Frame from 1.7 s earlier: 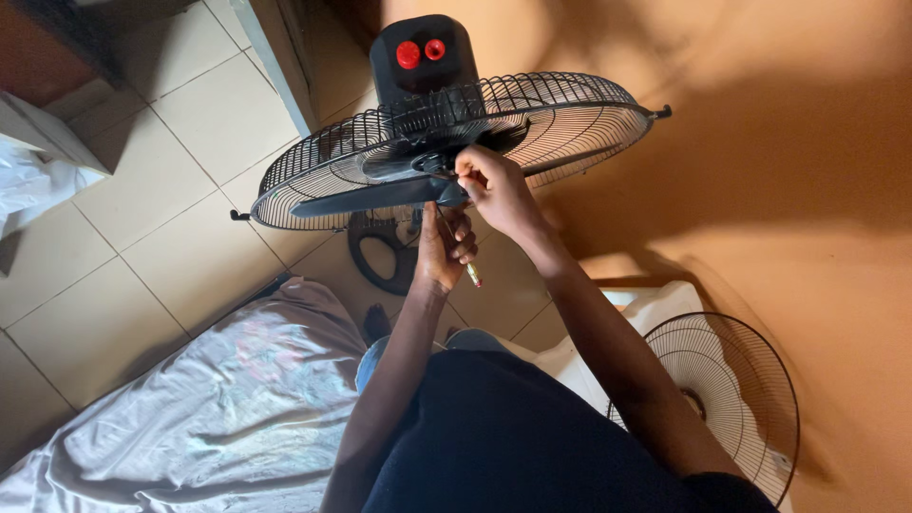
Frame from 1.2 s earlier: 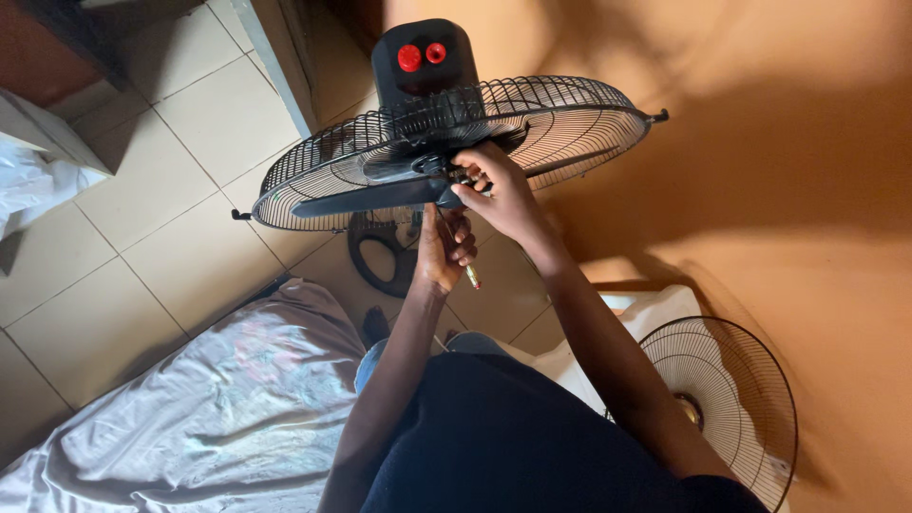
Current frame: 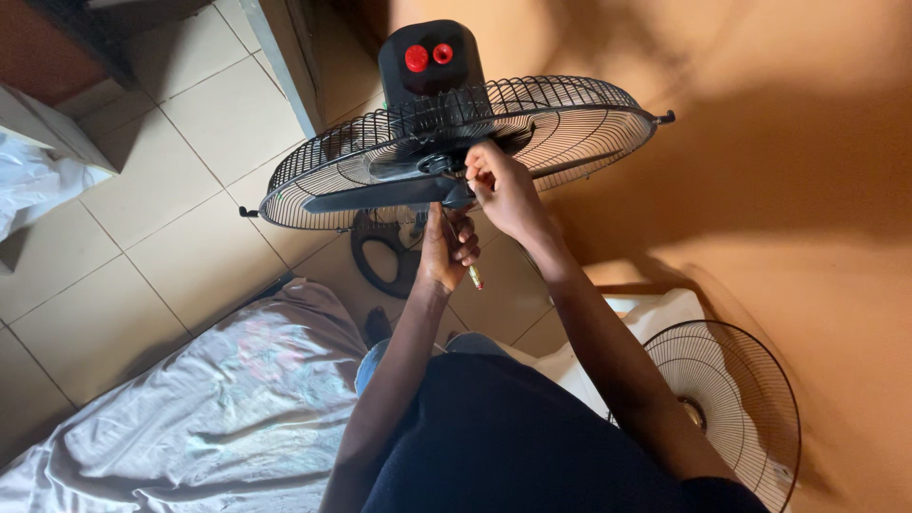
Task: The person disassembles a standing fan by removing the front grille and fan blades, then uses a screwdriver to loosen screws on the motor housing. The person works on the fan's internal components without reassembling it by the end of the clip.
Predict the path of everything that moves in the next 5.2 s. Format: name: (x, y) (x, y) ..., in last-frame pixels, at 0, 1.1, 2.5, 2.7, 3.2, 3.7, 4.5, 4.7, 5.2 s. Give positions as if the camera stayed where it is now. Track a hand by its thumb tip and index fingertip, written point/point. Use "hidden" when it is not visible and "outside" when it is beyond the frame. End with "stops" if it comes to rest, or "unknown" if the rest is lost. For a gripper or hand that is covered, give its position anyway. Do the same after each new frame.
black three-blade fan propeller: (453, 192) (449, 190) (424, 191) (422, 198) (429, 228) (452, 278) (657, 452) (659, 467) (660, 464)
yellow-handled screwdriver: (466, 256) (464, 257) (446, 252) (442, 251) (451, 271) (425, 271) hidden hidden hidden
left hand: (430, 199)/(474, 204) (429, 199)/(473, 205) (398, 197)/(439, 208) (395, 206)/(442, 214) (397, 232)/(453, 234) (439, 281)/(466, 291) (699, 494)/(706, 451) outside/(714, 471) (707, 509)/(710, 470)
right hand: (471, 181)/(471, 161) (464, 178)/(479, 156) (445, 202)/(427, 176) (447, 211)/(425, 185) (425, 188)/(448, 187) (473, 241)/(492, 244) (733, 490)/(727, 481) (736, 496)/(725, 486) (726, 495)/(732, 486)

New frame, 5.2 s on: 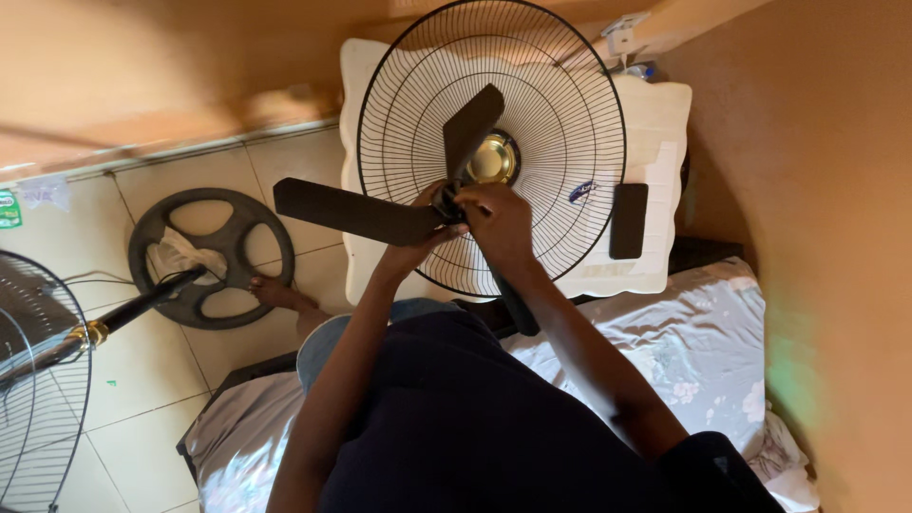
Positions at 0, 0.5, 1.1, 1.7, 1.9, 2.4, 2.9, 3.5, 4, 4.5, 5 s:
black three-blade fan propeller: (453, 202) (482, 174) (468, 126) stops
yellow-handled screwdriver: hidden (441, 250) (389, 254) (197, 343) (66, 358) outside outside outside outside outside outside
left hand: (466, 230)/(452, 184) (476, 208)/(466, 190) (359, 214)/(389, 196) (126, 370)/(140, 327) outside outside outside outside outside outside outside
right hand: (462, 203)/(458, 191) (495, 199)/(514, 157) (459, 170)/(464, 146) (196, 346)/(182, 338) (54, 387)/(118, 367) outside outside outside outside outside outside

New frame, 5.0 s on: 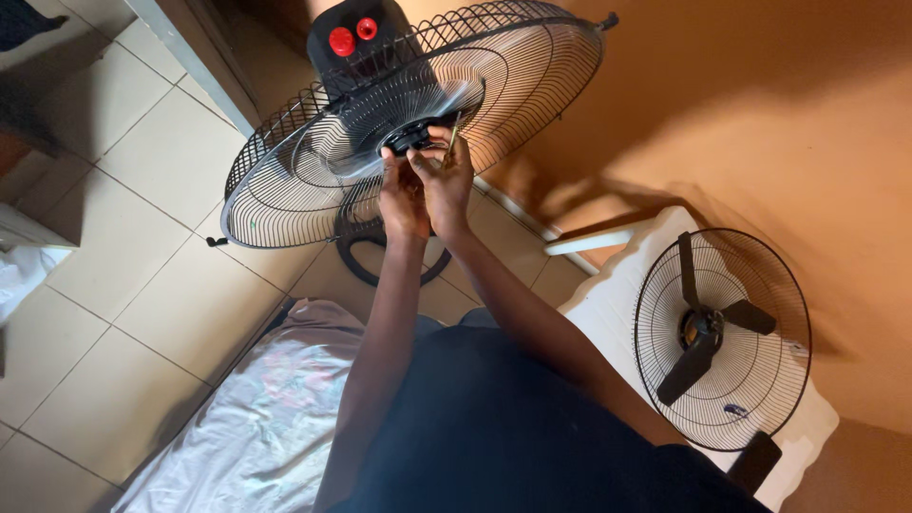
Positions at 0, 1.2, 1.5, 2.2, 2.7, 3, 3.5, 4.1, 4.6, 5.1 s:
yellow-handled screwdriver: (452, 143) (459, 163) (437, 187) (495, 154) (481, 168) (499, 156) (482, 158) (479, 167) (534, 271) (700, 335)
black plastic lock nut: (410, 140) (420, 145) (422, 148) (431, 145) (427, 153) (429, 151) (428, 160) (438, 185) (488, 285) (679, 321)
left hand: (383, 160)/(415, 154) (409, 163)/(430, 154) (396, 163)/(415, 164) (427, 188)/(413, 167) (421, 189)/(409, 170) (422, 187)/(410, 167) (412, 184)/(411, 167) (423, 190)/(425, 174) (491, 265)/(483, 258) (591, 305)/(590, 295)
right hand: (408, 149)/(429, 128) (436, 160)/(436, 148) (453, 146)/(439, 151) (472, 153)/(473, 140) (463, 169)/(462, 158) (474, 158)/(474, 148) (465, 166)/(466, 156) (461, 179)/(452, 178) (516, 284)/(512, 270) (688, 328)/(700, 326)

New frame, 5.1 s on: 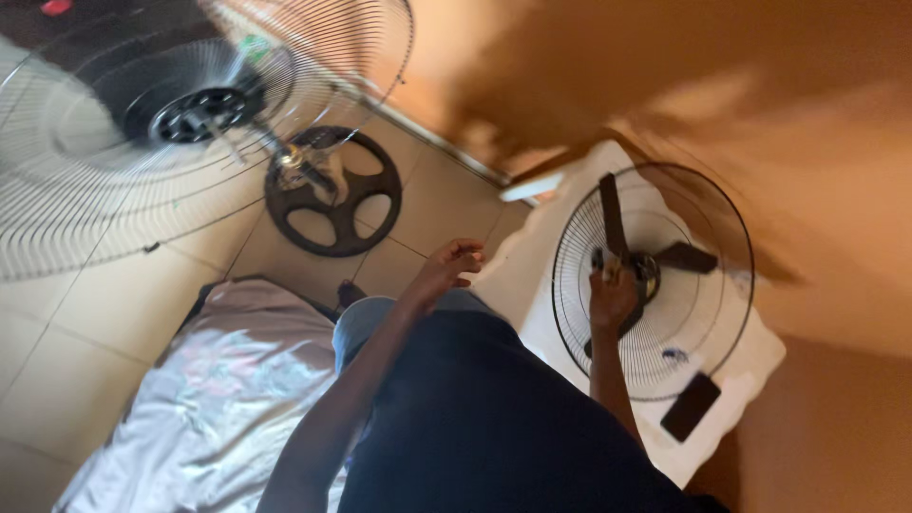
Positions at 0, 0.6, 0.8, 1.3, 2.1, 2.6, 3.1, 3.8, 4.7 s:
yellow-handled screwdriver: (606, 275) (415, 174) (255, 159) (204, 128) (201, 107) (203, 105) (207, 91) (193, 110) (195, 110)
black wire grille with clips and open hub: (200, 114) (200, 114) (200, 114) (105, 93) (114, 90) (127, 88) (132, 87) stops
black plastic lock nut: (598, 261) (556, 281) stops
left hand: (474, 258)/(478, 246) (202, 171)/(221, 162) (162, 130)/(188, 123) (145, 91)/(203, 118) (150, 81)/(194, 101) (158, 83)/(206, 101) (155, 82)/(211, 93) (164, 84)/(219, 103) (165, 80)/(207, 96)
right hand: (594, 269)/(606, 266) (426, 181)/(410, 176) (249, 148)/(233, 151) (199, 118)/(184, 116) (203, 119)/(186, 91) (202, 117)/(202, 111) (206, 107)/(196, 105) (202, 123)/(188, 125) (186, 120)/(189, 95)

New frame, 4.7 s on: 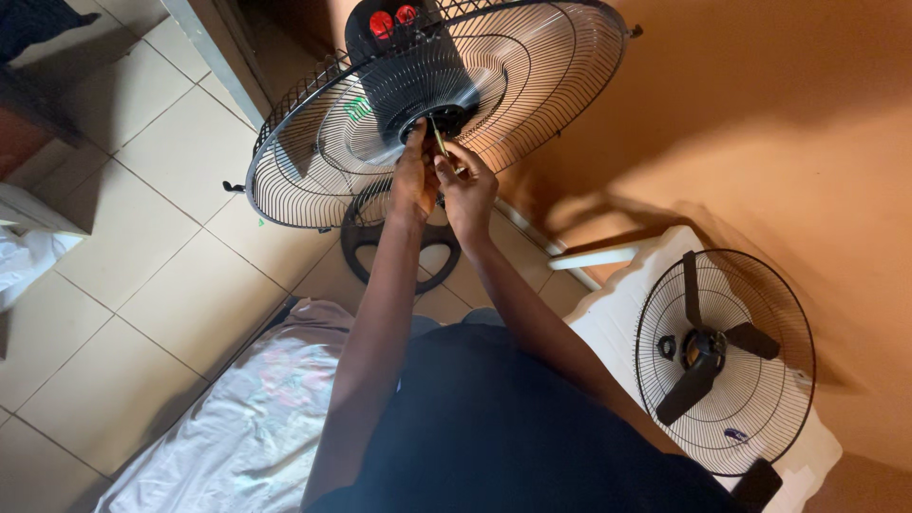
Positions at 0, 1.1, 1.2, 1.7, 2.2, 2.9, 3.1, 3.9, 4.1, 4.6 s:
yellow-handled screwdriver: (443, 148) (447, 162) (469, 168) (450, 126) (450, 127) (465, 128) (471, 134) (625, 255) (660, 322) (714, 410)
black wire grille with clips and open hub: (433, 123) (431, 129) (428, 132) (440, 131) (443, 134) (451, 134) (454, 138) (520, 247) (566, 261) (691, 331)
left hand: (415, 122)/(439, 138) (413, 130)/(431, 134) (413, 131)/(434, 133) (413, 137)/(434, 134) (402, 211)/(395, 217) (381, 222)/(395, 221) (384, 224)/(395, 220) (422, 304)/(430, 288) (479, 333)/(482, 313) (588, 375)/(592, 360)
right hand: (436, 154)/(441, 136) (445, 165)/(450, 156) (445, 165)/(450, 161) (439, 127)/(449, 129) (438, 134)/(450, 124) (451, 134)/(463, 125) (456, 147)/(468, 139) (607, 262)/(614, 258) (647, 312)/(651, 311) (713, 408)/(707, 407)

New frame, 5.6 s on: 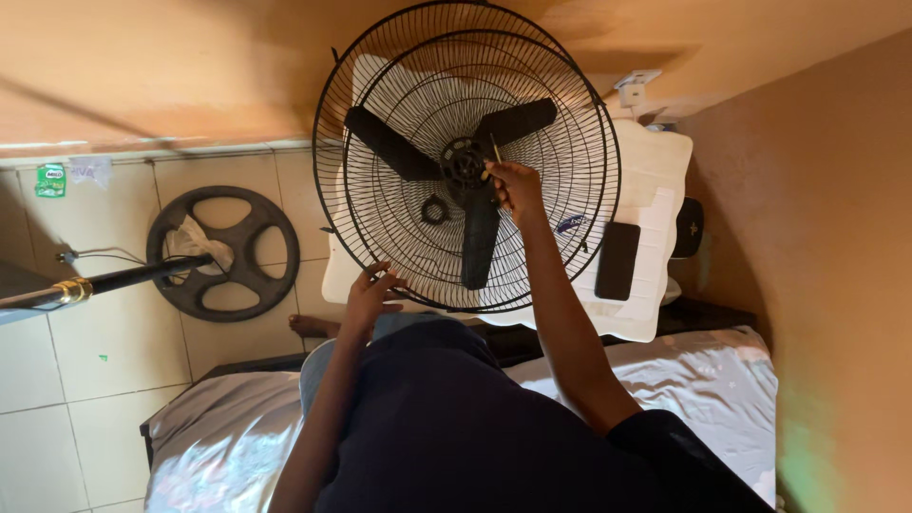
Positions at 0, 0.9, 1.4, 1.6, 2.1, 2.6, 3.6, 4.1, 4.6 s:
yellow-handled screwdriver: (499, 161) (481, 167) (486, 141) (416, 192) (40, 318) outside outside outside outside
left hand: (392, 274)/(388, 264) (397, 281)/(394, 271) (386, 275)/(387, 268) (342, 277)/(349, 271) (139, 337)/(143, 323) outside outside outside outside
right hand: (491, 166)/(491, 172) (481, 179)/(483, 176) (475, 147)/(477, 143) (403, 198)/(401, 197) (41, 333)/(65, 325) outside outside outside outside

